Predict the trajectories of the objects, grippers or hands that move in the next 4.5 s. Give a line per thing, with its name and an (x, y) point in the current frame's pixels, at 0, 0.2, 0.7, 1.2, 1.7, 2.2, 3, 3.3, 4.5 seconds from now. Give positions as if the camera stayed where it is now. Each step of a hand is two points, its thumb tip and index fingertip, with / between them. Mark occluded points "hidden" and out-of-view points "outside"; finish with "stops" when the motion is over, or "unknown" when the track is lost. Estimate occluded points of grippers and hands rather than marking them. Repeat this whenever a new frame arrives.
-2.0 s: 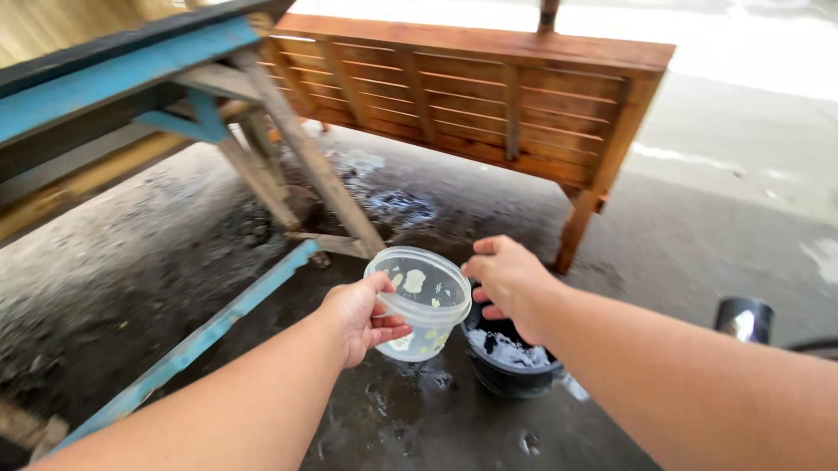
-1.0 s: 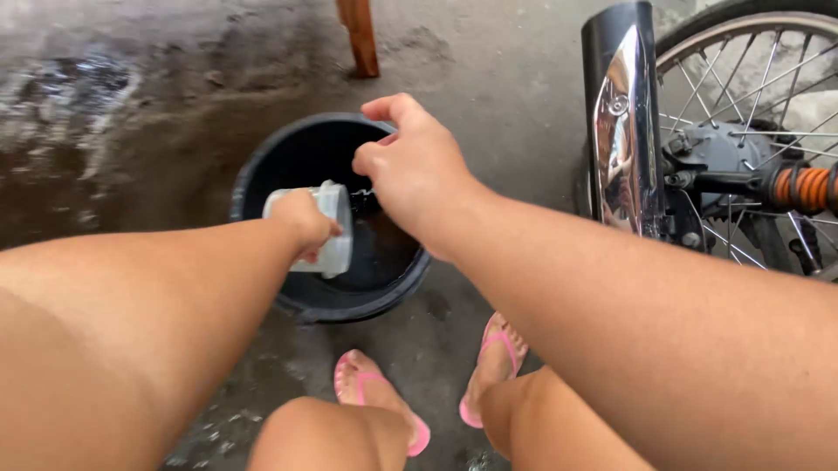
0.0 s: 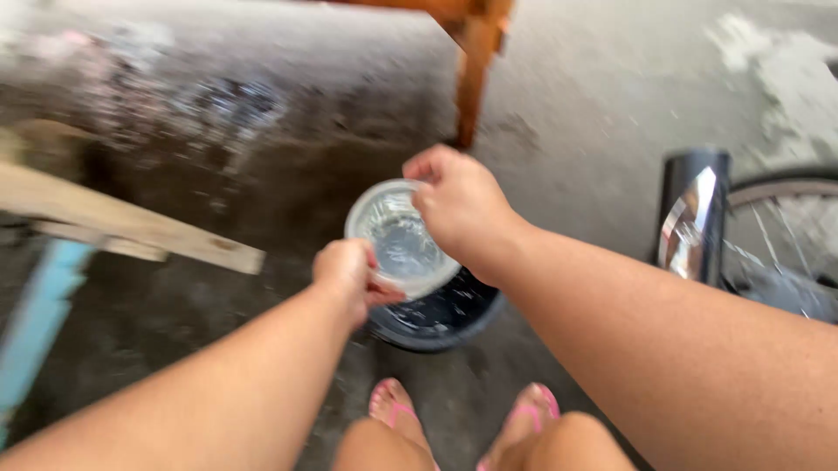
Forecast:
clear plastic tub with printed pattern: (399, 241) (324, 235) outside hidden hidden outside hidden hidden hidden
left hand: (374, 257)/(380, 257) (282, 271)/(297, 262) unknown
right hand: (419, 194)/(410, 183) (347, 231)/(342, 226) outside unknown

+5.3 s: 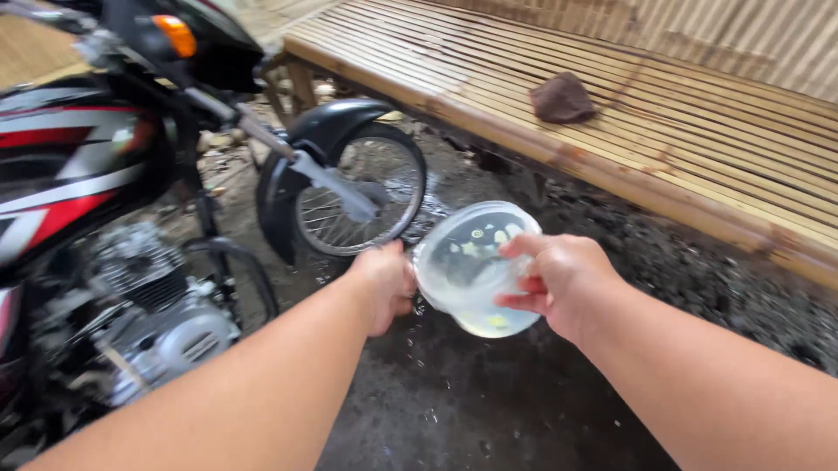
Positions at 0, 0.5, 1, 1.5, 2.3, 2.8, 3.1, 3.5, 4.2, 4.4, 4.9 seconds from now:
clear plastic tub with printed pattern: (479, 268) (421, 339) outside outside outside (440, 370) (531, 250) (609, 111) (545, 134) (587, 212) (673, 353)
left hand: (403, 251)/(409, 256) (222, 452)/(218, 395) outside outside outside (346, 318)/(359, 320) (482, 232)/(479, 245) (569, 91)/(560, 100) (507, 117)/(508, 127) (535, 180)/(532, 193) (478, 198)/(477, 207)
right hand: (506, 252)/(527, 251) (435, 323)/(451, 325) outside outside outside (480, 341)/(492, 337) (584, 225)/(594, 231) (682, 69)/(679, 90) (588, 128)/(600, 139) (638, 212)/(639, 219) (692, 320)/(710, 337)

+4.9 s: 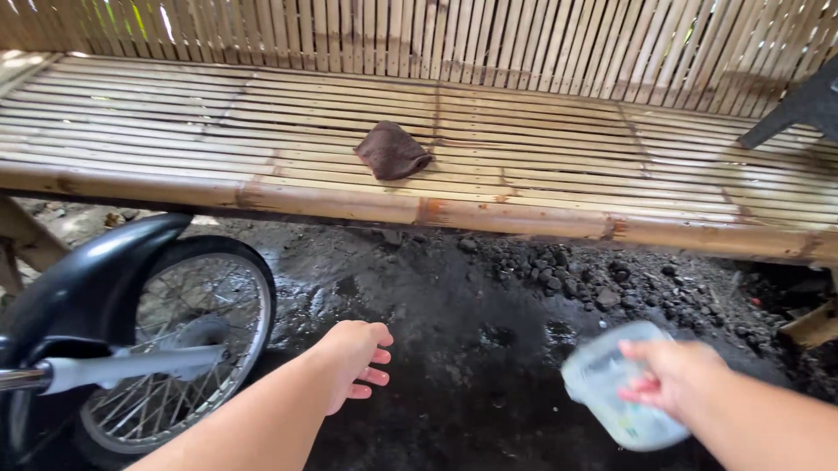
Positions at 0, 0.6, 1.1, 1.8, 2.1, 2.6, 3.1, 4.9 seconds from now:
clear plastic tub with printed pattern: (626, 387) (763, 445) outside (785, 465) outside outside hidden hidden
left hand: (386, 340)/(385, 343) outside outside (508, 342)/(505, 350) (567, 405)/(562, 413) outside unknown
right hand: (625, 349)/(639, 354) outside outside outside outside outside unknown

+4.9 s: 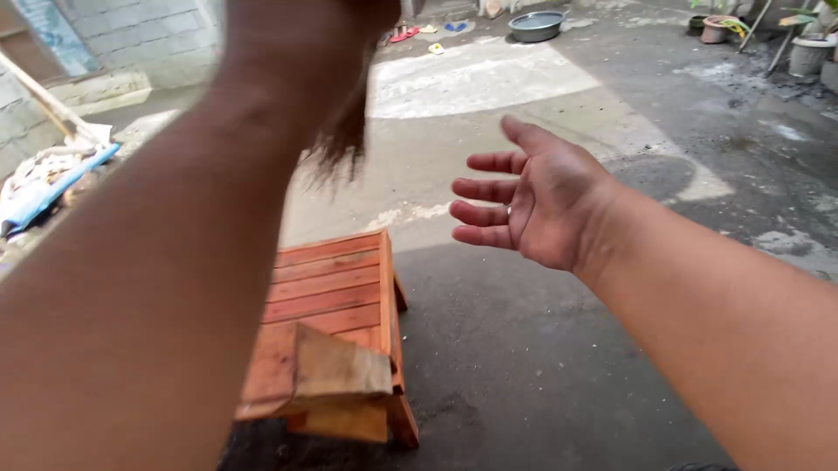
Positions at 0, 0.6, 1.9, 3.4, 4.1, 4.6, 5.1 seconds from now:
brown stick broom: (343, 111) (629, 285) (591, 106) (264, 105) (143, 116) (98, 131) (74, 145)
left hand: (392, 9)/(380, 9) (501, 224)/(497, 195) (483, 128)/(477, 124) (231, 137)/(224, 145) (142, 115)/(152, 117) (104, 132)/(107, 132) (72, 147)/(80, 153)
right hand: (504, 131)/(479, 160) (601, 276)/(595, 288) (575, 100)/(573, 108) (258, 103)/(262, 113) (130, 110)/(136, 117) (96, 120)/(99, 124) (66, 139)/(64, 140)

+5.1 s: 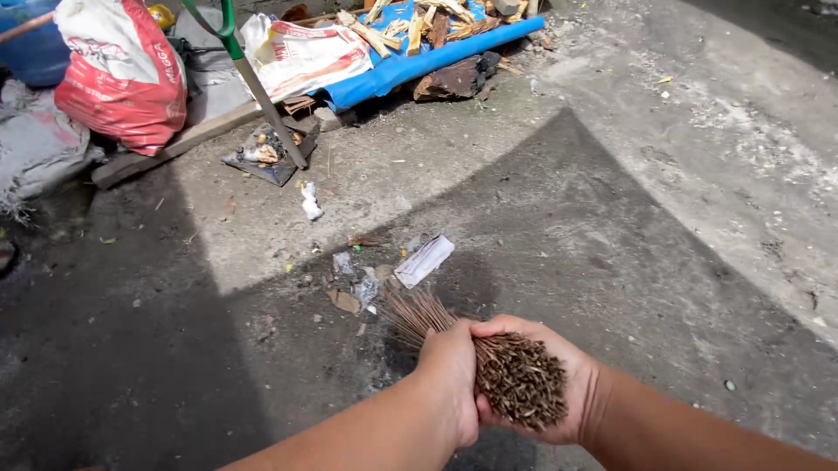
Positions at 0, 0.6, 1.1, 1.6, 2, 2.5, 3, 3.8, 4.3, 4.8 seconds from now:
brown stick broom: (478, 353) (446, 214) (455, 117) (466, 24) (355, 78) (389, 100) (382, 204) (223, 312) outside outside
left hand: (470, 322)/(471, 333) (427, 190)/(445, 205) (438, 102)/(456, 103) (415, 44)/(405, 78) (355, 94)/(359, 110) (347, 119)/(355, 134) (275, 275)/(284, 279) outside outside outside
right hand: (480, 321)/(471, 347) (424, 176)/(414, 196) (438, 80)/(434, 94) (468, 1)/(453, 9) (351, 61)/(355, 78) (392, 75)/(382, 91) (368, 158)/(342, 165) (182, 272)/(174, 297) outside outside

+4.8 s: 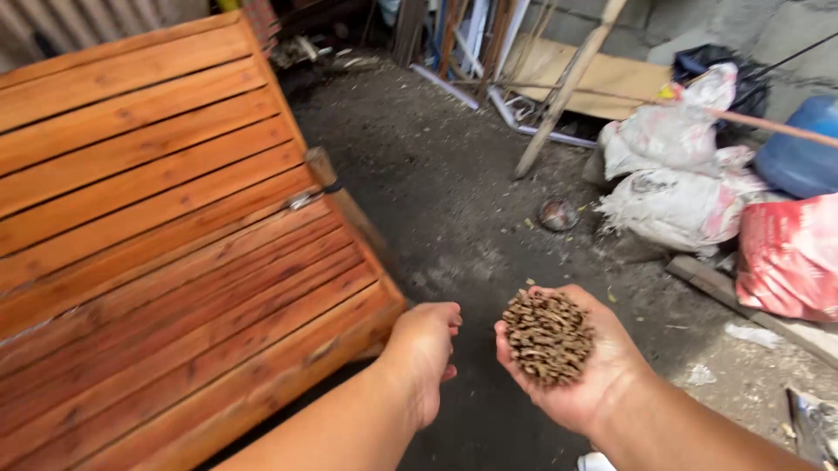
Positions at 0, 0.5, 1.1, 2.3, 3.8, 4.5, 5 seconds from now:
brown stick broom: (546, 336) (526, 135) (375, 66) (321, 63) (286, 24) outside (327, 26)
left hand: (454, 309)/(457, 312) (489, 158)/(510, 192) (382, 50)/(389, 60) (323, 56)/(329, 63) (285, 15)/(289, 30) outside (336, 20)/(338, 29)
right hand: (557, 286)/(537, 292) (539, 121)/(518, 118) (384, 33)/(386, 52) outside/(324, 3) outside outside outside/(343, 1)

